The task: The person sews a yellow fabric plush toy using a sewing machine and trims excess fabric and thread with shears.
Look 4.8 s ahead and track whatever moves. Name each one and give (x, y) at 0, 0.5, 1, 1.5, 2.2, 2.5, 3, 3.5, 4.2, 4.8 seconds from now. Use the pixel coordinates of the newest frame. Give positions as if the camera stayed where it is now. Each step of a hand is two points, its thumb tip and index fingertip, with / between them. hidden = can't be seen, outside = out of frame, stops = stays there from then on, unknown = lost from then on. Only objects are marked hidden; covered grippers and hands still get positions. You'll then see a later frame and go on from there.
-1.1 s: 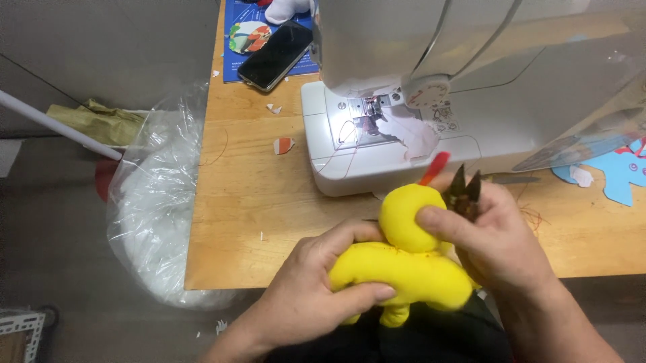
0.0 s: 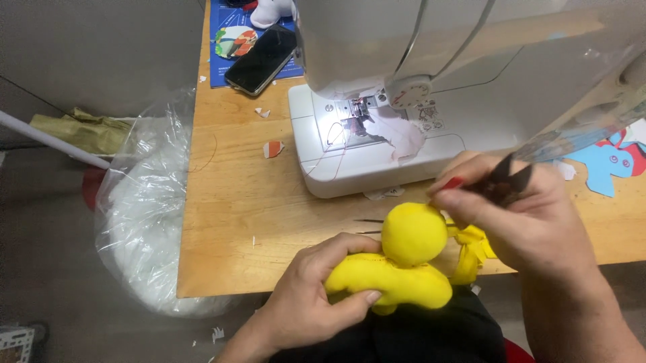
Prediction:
yellow plush toy with red loop: (398, 272) (398, 262) (389, 267) (384, 237) (387, 208) (383, 210) (390, 200) (387, 204) (385, 210) (382, 214)
dark metal thread snips: (503, 186) (471, 179) (462, 157) (447, 224) (470, 196) (466, 199) (473, 194) (468, 198) (461, 203) (453, 209)
left hand: (376, 296)/(380, 251) (411, 288)/(372, 200) (394, 224)/(390, 217) (377, 214)/(363, 155) (348, 240)/(331, 192) (345, 246)/(335, 209) (325, 241)/(322, 247) (353, 259)/(338, 207) (345, 238)/(339, 211) (344, 235)/(339, 212)
right hand: (448, 203)/(440, 194) (428, 197)/(419, 199) (415, 172)/(416, 171) (396, 254)/(399, 218) (423, 216)/(423, 188) (417, 218)/(419, 192) (425, 210)/(429, 184) (420, 215)/(423, 188) (417, 225)/(419, 196) (415, 233)/(416, 201)

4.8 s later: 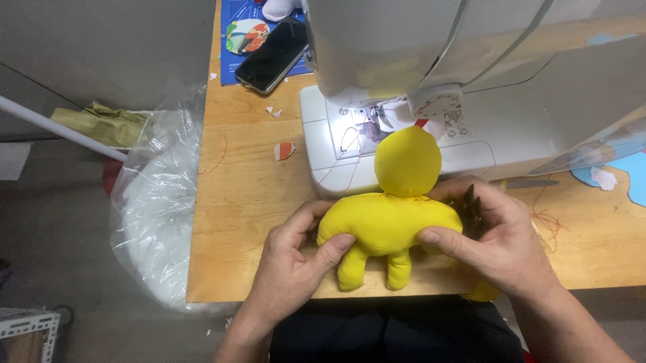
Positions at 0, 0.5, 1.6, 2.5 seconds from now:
dark metal thread snips: (468, 212) (470, 211) (478, 226) (486, 217)
left hand: (351, 237)/(346, 212) (351, 235)/(347, 209) (357, 252)/(345, 193) (389, 204)/(351, 129)
right hand: (426, 236)/(429, 202) (425, 236)/(430, 201) (423, 245)/(430, 200) (425, 233)/(442, 187)

